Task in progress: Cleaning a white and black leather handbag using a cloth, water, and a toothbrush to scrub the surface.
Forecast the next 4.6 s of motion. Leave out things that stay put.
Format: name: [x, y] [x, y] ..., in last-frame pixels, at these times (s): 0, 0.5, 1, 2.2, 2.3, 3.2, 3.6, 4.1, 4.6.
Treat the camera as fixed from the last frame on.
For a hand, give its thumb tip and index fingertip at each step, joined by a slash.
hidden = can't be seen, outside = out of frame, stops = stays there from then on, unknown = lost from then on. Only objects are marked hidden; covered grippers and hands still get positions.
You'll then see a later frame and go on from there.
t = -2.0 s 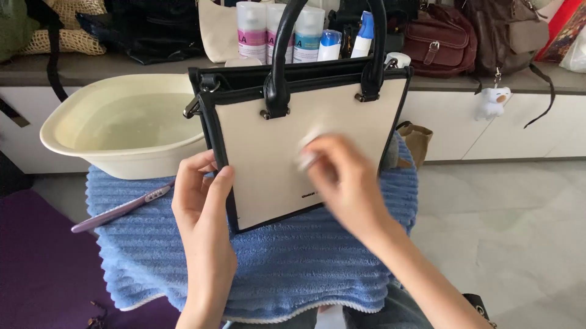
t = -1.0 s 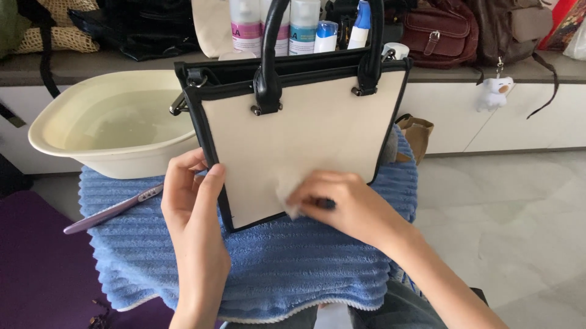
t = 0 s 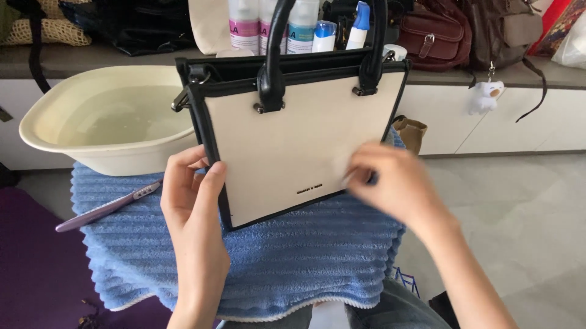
small white cloth: [348, 178] [353, 136] [240, 210] [344, 156] [359, 142] [276, 122] outside [379, 55] [401, 107]
left hand: [218, 167]/[217, 154] [221, 168]/[218, 156] [194, 173]/[215, 156] [206, 169]/[199, 140] [214, 169]/[209, 145] stops
right hand: [350, 178]/[345, 180] [350, 144]/[347, 141] [252, 220]/[236, 211] [351, 155]/[346, 156] [366, 146]/[361, 142] [287, 149]/[280, 125] [317, 7]/outside [380, 69]/[370, 75] [397, 104]/[390, 123]

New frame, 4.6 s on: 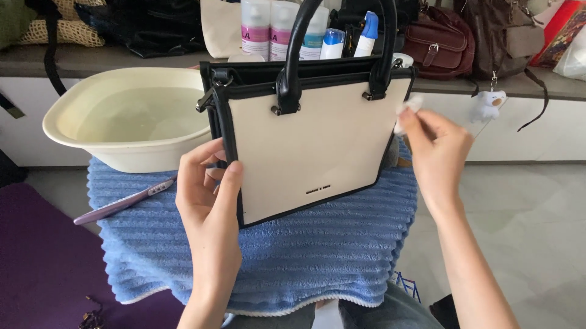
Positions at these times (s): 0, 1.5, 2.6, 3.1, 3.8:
small white cloth: [407, 112] [404, 96] [303, 157] [385, 123] [290, 174]
right hand: [404, 110]/[396, 128] [397, 122]/[403, 102] [306, 174]/[301, 161] [385, 135]/[386, 124] [306, 184]/[285, 182]

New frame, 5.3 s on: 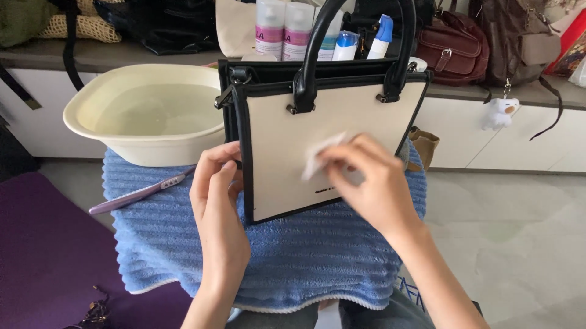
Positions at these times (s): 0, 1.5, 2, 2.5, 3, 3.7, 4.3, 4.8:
small white cloth: [320, 155] [230, 151] [244, 216] [350, 189] [276, 150] [253, 170] [340, 152] [282, 217]
left hand: [229, 168]/[242, 154] [147, 196]/[172, 169] [172, 178]/[218, 146] [249, 165]/[245, 141] [231, 160]/[242, 142] [212, 170]/[237, 141] [220, 172]/[244, 143] [221, 171]/[242, 143]
right hand: [327, 166]/[320, 158] [252, 156]/[248, 147] [255, 225]/[258, 229] [360, 197]/[355, 198] [281, 171]/[277, 159] [265, 192]/[253, 170] [335, 146]/[345, 153] [284, 228]/[278, 215]

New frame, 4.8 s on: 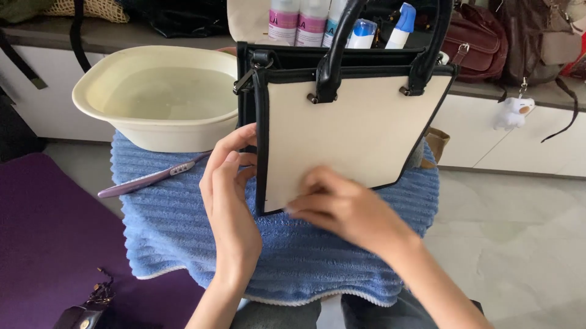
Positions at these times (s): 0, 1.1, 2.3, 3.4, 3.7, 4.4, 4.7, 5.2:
small white cloth: [293, 209] [415, 147] [261, 190] [312, 210] [409, 162] [303, 188] [336, 125] [370, 119]
right hand: [295, 220]/[289, 207] [432, 132]/[431, 131] [276, 203]/[261, 181] [324, 206]/[314, 208] [413, 165]/[408, 160] [315, 189]/[301, 177] [342, 130]/[345, 122] [366, 128]/[371, 126]

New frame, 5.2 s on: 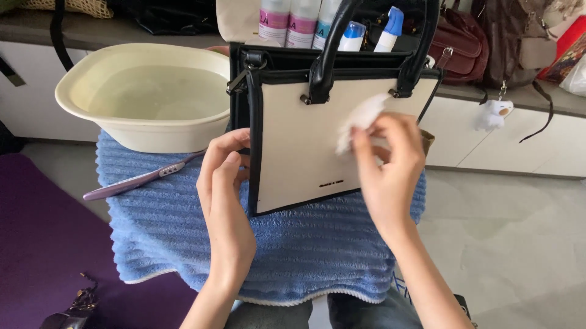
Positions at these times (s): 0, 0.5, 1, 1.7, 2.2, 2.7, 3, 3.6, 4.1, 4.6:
small white cloth: [361, 120] [265, 120] [372, 104] [336, 123] [293, 240] [283, 71] [311, 60] [231, 105] [251, 178] [229, 189]
left hand: [233, 158]/[254, 139] [234, 159]/[254, 139] [236, 158]/[255, 140] [264, 156]/[258, 139] [260, 157]/[256, 140] [264, 155]/[262, 140] [263, 154]/[261, 138] [256, 164]/[253, 141] [193, 171]/[189, 147] [189, 175]/[191, 138]
right hand: [357, 128]/[362, 126] [275, 139]/[266, 107] [374, 120]/[378, 84] [329, 142]/[338, 114] [302, 242]/[295, 243] [306, 79]/[296, 62] [329, 77]/[322, 65] [270, 104]/[250, 108] [289, 192]/[258, 185] [260, 193]/[250, 190]

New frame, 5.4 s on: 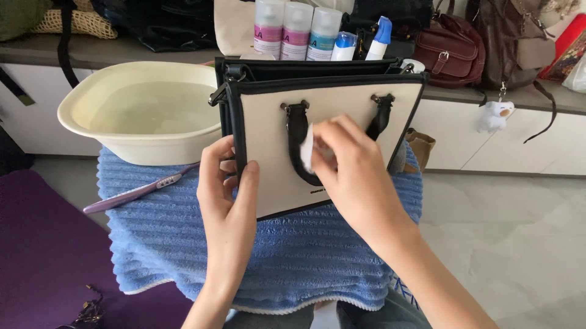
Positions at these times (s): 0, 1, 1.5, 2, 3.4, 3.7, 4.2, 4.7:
small white cloth: [309, 150] [327, 100] [405, 73] [415, 127] [296, 230] [488, 103] hidden hidden
purple toothbrush: [136, 192] [136, 192] [136, 192] [136, 192] [136, 192] [136, 192] [136, 192] [150, 193]
left hand: [251, 166]/[246, 146] [257, 166]/[251, 148] [256, 167]/[250, 147] [257, 166]/[252, 138] [235, 162]/[226, 137] [234, 165]/[226, 140] [171, 158]/[168, 140] [148, 199]/[153, 191]
right hand: [311, 151]/[310, 148] [335, 112]/[330, 101] [405, 81]/[407, 66] [410, 134]/[414, 126] [304, 238]/[293, 234] [514, 107]/[535, 110] [415, 179]/[411, 187] [491, 129]/[500, 123]

